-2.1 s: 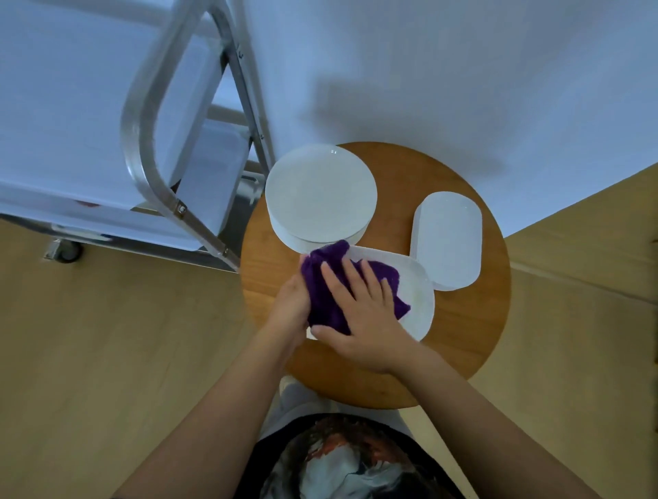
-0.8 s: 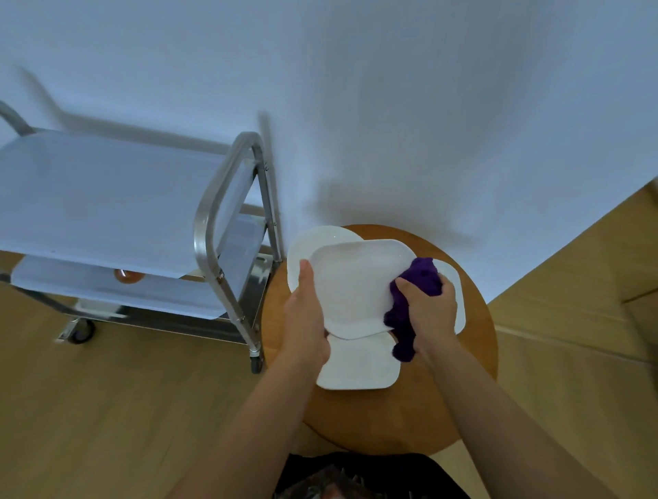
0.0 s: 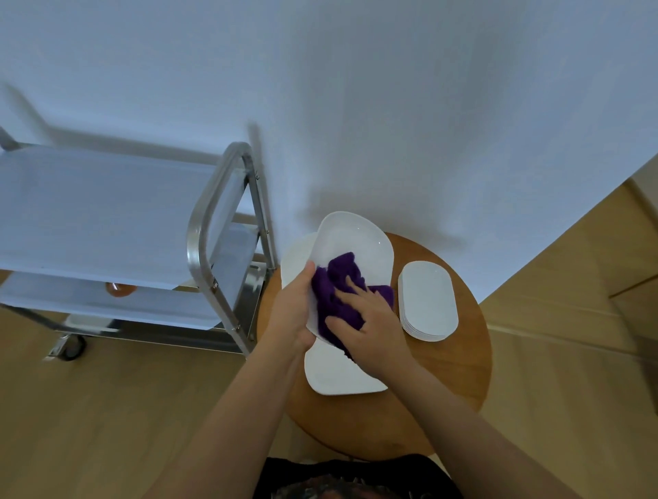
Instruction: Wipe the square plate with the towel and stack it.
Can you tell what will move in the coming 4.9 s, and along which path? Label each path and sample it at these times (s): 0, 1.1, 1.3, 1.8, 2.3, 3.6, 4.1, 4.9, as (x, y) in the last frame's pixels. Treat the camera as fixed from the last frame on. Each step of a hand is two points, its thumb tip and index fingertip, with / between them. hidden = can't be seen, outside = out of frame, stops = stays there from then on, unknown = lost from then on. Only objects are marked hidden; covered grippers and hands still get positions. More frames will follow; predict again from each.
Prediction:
purple towel: (342, 293) (337, 289) (385, 261) (426, 273) (365, 301) (409, 263) (411, 252) (372, 244)
white rounded rectangular plate: (351, 276) (348, 256) (356, 233) (327, 239) (337, 348) (367, 288) (344, 243) (344, 236)
left hand: (314, 263)/(332, 271) (323, 232)/(331, 254) (318, 220)/(327, 240) (328, 264)/(313, 237) (331, 330)/(353, 294) (335, 229)/(349, 229) (320, 212)/(320, 201) (330, 210)/(321, 225)
right hand: (328, 313)/(324, 287) (326, 313)/(328, 282) (352, 280)/(373, 262) (395, 273)/(417, 260) (338, 312)/(328, 273) (381, 254)/(378, 239) (403, 230)/(423, 221) (329, 258)/(344, 214)

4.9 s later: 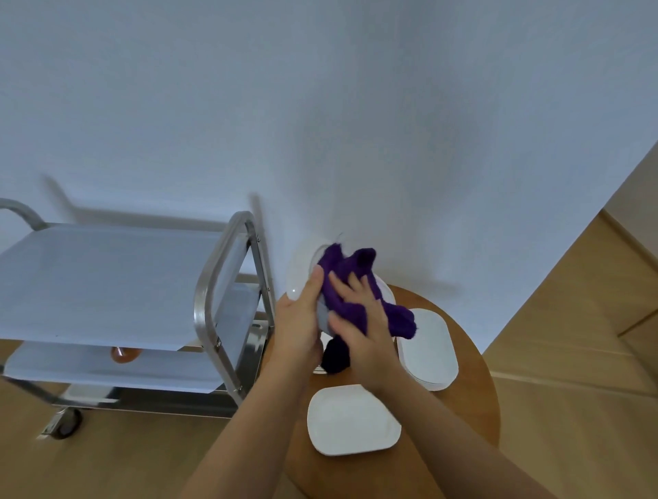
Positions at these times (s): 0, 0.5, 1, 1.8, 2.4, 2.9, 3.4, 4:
purple towel: (355, 293) (400, 329) (438, 332) (467, 393) (466, 395) (441, 410) (411, 432) (405, 413)
white rounded rectangular plate: (334, 288) (329, 291) (388, 303) (437, 341) (427, 341) stops
left hand: (319, 267)/(314, 280) (294, 270)/(295, 273) (378, 278)/(365, 282) (410, 363)/(421, 356) (406, 361)/(402, 362) (320, 427)/(300, 431) (307, 431)/(308, 436) (313, 391)/(319, 408)
right hand: (320, 307)/(329, 270) (401, 324)/(395, 303) (433, 381)/(434, 328) (464, 364)/(467, 370) (460, 374)/(462, 371) (436, 391)/(437, 381) (409, 412)/(410, 399) (408, 416)/(412, 384)

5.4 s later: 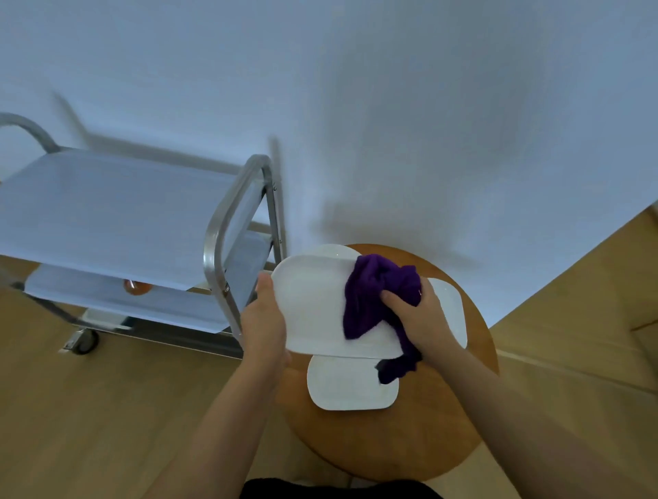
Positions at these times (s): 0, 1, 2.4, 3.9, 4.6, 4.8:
purple towel: (380, 303) (374, 278) (418, 282) (437, 304) (354, 237) (400, 235)
white rounded rectangular plate: (337, 307) (352, 272) (348, 256) (358, 253) (353, 299) (352, 274)
left hand: (265, 271)/(279, 284) (320, 238)/(324, 252) (295, 235)/(301, 237) (317, 254)/(320, 230) (347, 279)/(359, 247) (340, 277)/(344, 233)
right hand: (378, 288)/(393, 276) (368, 268)/(391, 249) (418, 271)/(442, 243) (419, 251)/(435, 251) (329, 236)/(347, 177) (364, 233)/(386, 186)

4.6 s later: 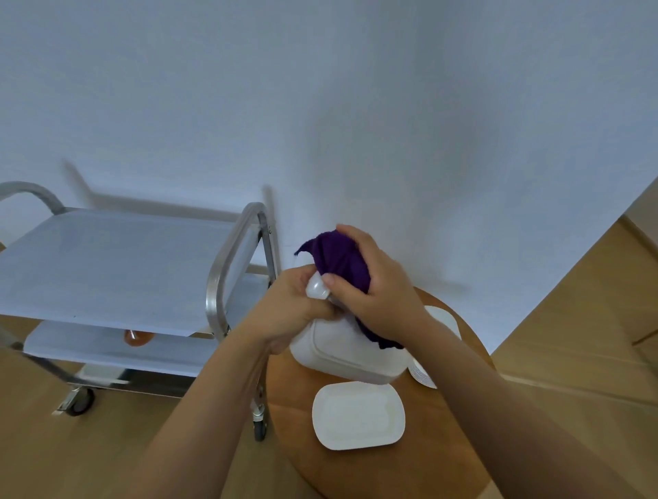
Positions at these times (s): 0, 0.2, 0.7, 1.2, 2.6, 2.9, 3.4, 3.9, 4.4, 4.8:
purple towel: (344, 273) (384, 268) (424, 285) (425, 280) (463, 377) (497, 387) (493, 362) (481, 371) (443, 391) (431, 399)
white rounded rectangular plate: (347, 329) (345, 307) (362, 275) (369, 295) (437, 317) (452, 333) (438, 340) stops
white rounded rectangular plate: (359, 415) (359, 415) (359, 415) (359, 415) (359, 415) (359, 415) (359, 415) (359, 415) (358, 424) (358, 400)
left hand: (342, 311)/(350, 282) (335, 309)/(335, 270) (339, 274)/(330, 247) (334, 273)/(353, 278) (468, 339)/(463, 324) (424, 335)/(407, 331) (419, 351)/(421, 362) (407, 357)/(391, 358) (319, 408)/(312, 423) (315, 392)/(318, 404)
right hand: (322, 274)/(334, 222) (352, 268)/(368, 227) (426, 251)/(437, 256) (413, 249)/(421, 244) (446, 320)/(447, 324) (474, 346)/(473, 341) (483, 340)/(486, 339) (468, 348)/(472, 344) (430, 371)/(433, 365) (423, 378)/(433, 366)

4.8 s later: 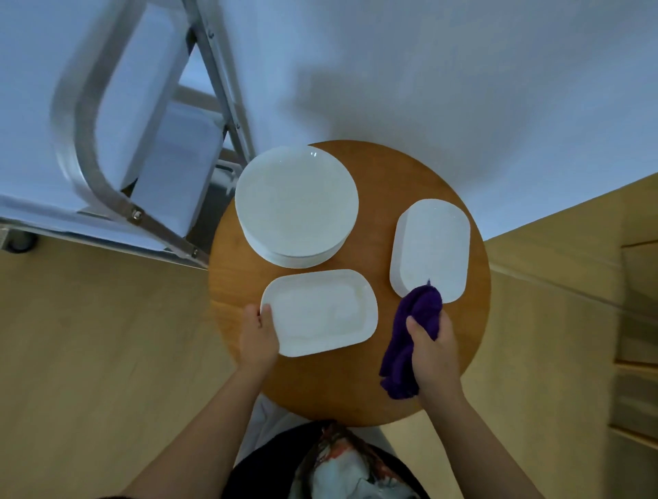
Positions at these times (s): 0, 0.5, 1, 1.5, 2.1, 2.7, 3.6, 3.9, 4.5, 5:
purple towel: (409, 340) (410, 267) (258, 305) (369, 321) (330, 332) (294, 368) (281, 328) (436, 448) (558, 299) (310, 376)
white rounded rectangular plate: (319, 313) (329, 298) (296, 313) (275, 313) (275, 259) (293, 415) (277, 248) (278, 283) (232, 242) outside
left hand: (265, 303)/(268, 314) (238, 265)/(269, 269) (126, 243)/(201, 273) (67, 155)/(175, 194) (174, 235)/(239, 275) (155, 289)/(294, 351) (131, 169)/(236, 238) (14, 96)/(235, 178) (156, 233)/(135, 165) (151, 405)/(236, 299)
right hand: (407, 315)/(424, 298) (379, 248)/(418, 210) (180, 355)/(160, 291) (382, 384)/(324, 355) (287, 375)/(273, 346) (259, 477)/(216, 389) (247, 402)/(223, 337) unknown

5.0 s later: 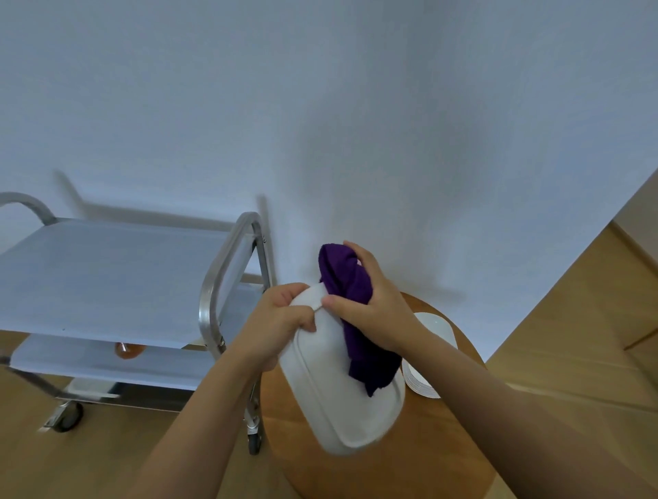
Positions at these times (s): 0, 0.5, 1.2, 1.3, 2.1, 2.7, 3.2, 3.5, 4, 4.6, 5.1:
purple towel: (357, 314) (402, 297) (414, 271) (407, 279) (362, 308) (405, 361) (478, 390) (487, 388) (476, 411) (441, 407) (385, 391)
white rounded rectangular plate: (339, 370) (334, 291) (352, 295) (359, 293) (343, 282) (370, 320) (430, 364) (442, 357) (432, 345) stops
left hand: (313, 328)/(328, 309) (298, 280)/(300, 268) (315, 268)/(341, 267) (324, 270)/(345, 267) (293, 266)/(322, 268) (367, 339)/(368, 347) (395, 354)/(378, 343) (404, 363)/(416, 365) (410, 358)/(412, 371) (417, 391)/(421, 403) (309, 372)/(311, 384)
right hand: (322, 298)/(340, 238) (383, 258)/(394, 255) (399, 239)/(416, 221) (389, 244)/(411, 226) (354, 345)/(344, 306) (411, 318)/(401, 330) (453, 354)/(444, 358) (467, 342)/(446, 354) (459, 389)/(446, 405) (430, 388)/(423, 392) (369, 375)/(377, 376)

